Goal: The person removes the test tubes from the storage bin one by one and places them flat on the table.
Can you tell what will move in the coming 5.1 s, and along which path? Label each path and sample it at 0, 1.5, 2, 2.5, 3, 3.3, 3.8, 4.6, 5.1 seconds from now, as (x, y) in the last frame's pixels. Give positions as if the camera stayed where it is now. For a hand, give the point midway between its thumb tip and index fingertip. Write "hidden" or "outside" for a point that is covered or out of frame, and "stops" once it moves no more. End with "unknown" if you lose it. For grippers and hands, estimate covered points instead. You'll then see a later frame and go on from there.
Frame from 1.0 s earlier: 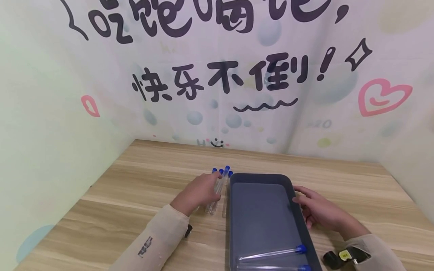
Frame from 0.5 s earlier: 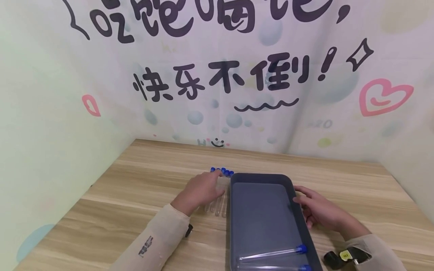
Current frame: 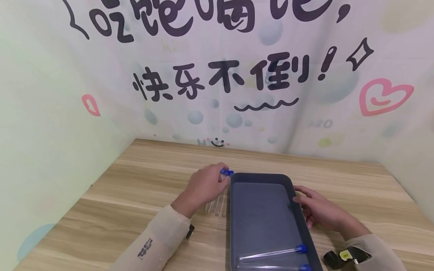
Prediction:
left hand: (228, 174) (259, 212) (261, 228) (263, 244) (262, 249) (262, 252) (260, 253) (261, 252) (259, 245)

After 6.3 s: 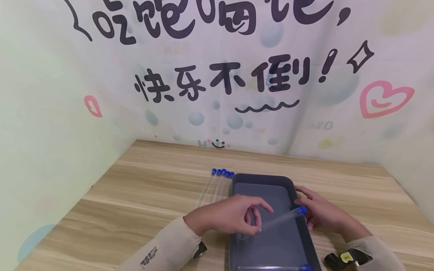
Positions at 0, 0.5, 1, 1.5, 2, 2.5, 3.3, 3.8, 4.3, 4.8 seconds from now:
clear test tube with blue cap: (272, 224) (269, 219) (266, 218) (264, 215) (262, 207) (260, 204) (247, 189) (240, 188) (235, 188) (233, 188)
left hand: (266, 222) (263, 219) (261, 217) (259, 215) (257, 208) (256, 205) (245, 191) (239, 188) (235, 187) (233, 186)

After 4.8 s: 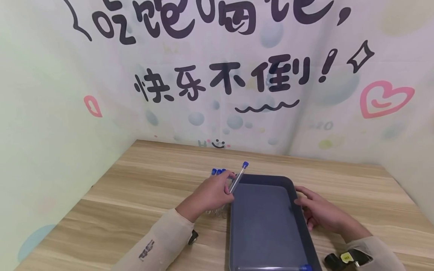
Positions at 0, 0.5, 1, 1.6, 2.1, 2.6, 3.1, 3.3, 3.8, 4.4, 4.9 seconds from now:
clear test tube with blue cap: (233, 188) (233, 188) (232, 186) (230, 187) (228, 186) (223, 188) (225, 191) stops
left hand: (233, 186) (232, 186) (232, 186) (231, 186) (227, 185) (225, 187) stops

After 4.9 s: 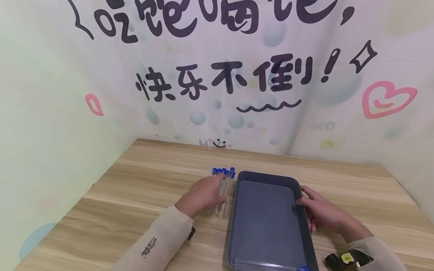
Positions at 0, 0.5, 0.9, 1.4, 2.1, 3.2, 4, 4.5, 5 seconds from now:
left hand: (225, 187) (225, 185) (229, 182) (248, 196) (261, 231) (264, 247) (262, 251) (261, 253) (259, 255)

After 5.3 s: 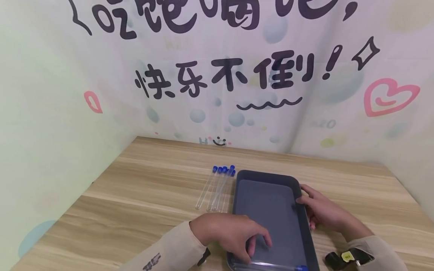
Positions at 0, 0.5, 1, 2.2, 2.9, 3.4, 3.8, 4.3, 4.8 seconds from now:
clear test tube with blue cap: (271, 265) (271, 265) (266, 265) (266, 262) (280, 244) (270, 202) (244, 186) (220, 177) (211, 177)
left hand: (259, 254) (257, 255) (255, 258) (255, 253) (265, 238) (256, 202) (233, 187) (215, 175) (205, 177)

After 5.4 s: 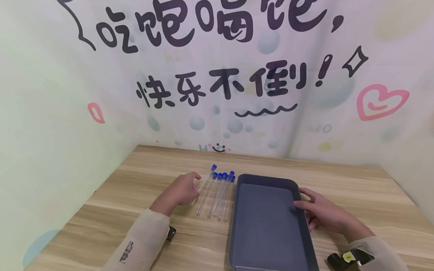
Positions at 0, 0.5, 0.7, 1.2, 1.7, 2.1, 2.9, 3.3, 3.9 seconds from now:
left hand: (198, 185) (198, 187) (199, 188) (200, 186) (217, 181) (240, 195) (266, 234) (267, 241) (268, 250)

